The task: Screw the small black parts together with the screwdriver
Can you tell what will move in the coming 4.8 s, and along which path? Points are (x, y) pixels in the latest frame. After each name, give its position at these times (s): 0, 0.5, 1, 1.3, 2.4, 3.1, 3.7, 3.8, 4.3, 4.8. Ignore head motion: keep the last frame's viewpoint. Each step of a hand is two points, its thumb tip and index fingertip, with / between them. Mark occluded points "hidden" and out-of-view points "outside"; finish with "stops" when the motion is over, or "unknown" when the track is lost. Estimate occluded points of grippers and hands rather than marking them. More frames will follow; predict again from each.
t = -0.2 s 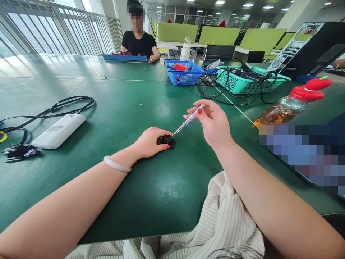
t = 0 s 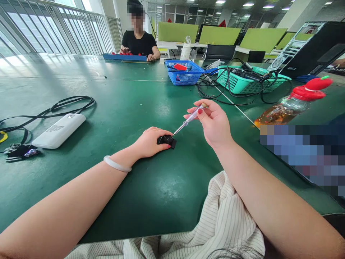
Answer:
right hand: (194, 107)/(195, 105) (192, 109)/(194, 106) (192, 108)/(191, 106) (191, 108)/(191, 106) (190, 109)/(192, 106) (192, 109)/(193, 106) (188, 111)/(192, 109) (189, 111)/(192, 109) (187, 112)/(187, 109) (188, 112)/(185, 105)

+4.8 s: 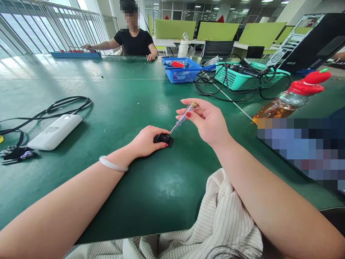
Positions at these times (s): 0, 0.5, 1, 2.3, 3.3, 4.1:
right hand: (183, 110)/(181, 103) (183, 110)/(182, 106) (184, 109)/(183, 104) (182, 110)/(185, 104) (187, 107)/(189, 101) (184, 108)/(190, 107)

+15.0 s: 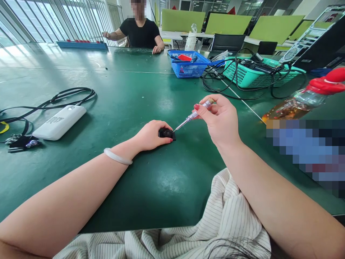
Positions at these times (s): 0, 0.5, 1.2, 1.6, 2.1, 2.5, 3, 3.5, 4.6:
black plastic housing: (167, 134) (167, 134) (167, 134) (167, 134) (167, 134) (167, 134) (167, 133) (167, 134) (173, 142)
left hand: (171, 140)/(171, 134) (171, 140)/(171, 133) (172, 140)/(171, 134) (172, 140)/(171, 134) (171, 140)/(171, 134) (171, 140)/(172, 133) (171, 140)/(171, 134) (172, 140)/(172, 133) (178, 155)/(178, 141)
right hand: (191, 104)/(200, 106) (191, 104)/(199, 105) (194, 105)/(197, 103) (195, 106)/(197, 102) (193, 105)/(196, 99) (194, 104)/(198, 100) (197, 107)/(196, 102) (197, 106)/(196, 102) (192, 101)/(196, 94)

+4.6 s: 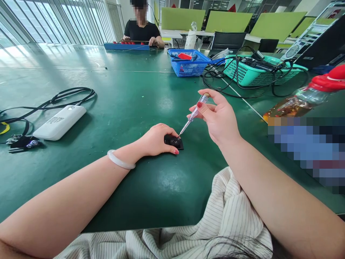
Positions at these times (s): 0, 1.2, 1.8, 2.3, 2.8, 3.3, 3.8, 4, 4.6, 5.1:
clear-handled screwdriver: (194, 114) (192, 118) (194, 117) (197, 117) (195, 120) (199, 115) (202, 111) (197, 114) (189, 116) (189, 117)
small black and silver insert: hidden hidden (176, 136) (176, 136) (176, 135) (175, 128) (190, 131) stops
left hand: (178, 154)/(178, 141) (178, 153)/(179, 140) (177, 147)/(180, 137) (178, 146)/(182, 134) (178, 145)/(182, 135) (178, 144)/(179, 126) (177, 144)/(180, 123) (175, 146)/(181, 126) (175, 144)/(178, 124) (175, 145)/(179, 128)
right hand: (192, 100)/(196, 93) (193, 106)/(198, 104) (198, 104)/(203, 104) (200, 103)/(206, 103) (197, 105)/(202, 106) (205, 102)/(211, 106) (203, 95)/(208, 92) (193, 100)/(199, 96) (185, 115)/(186, 97) (179, 122)/(183, 108)

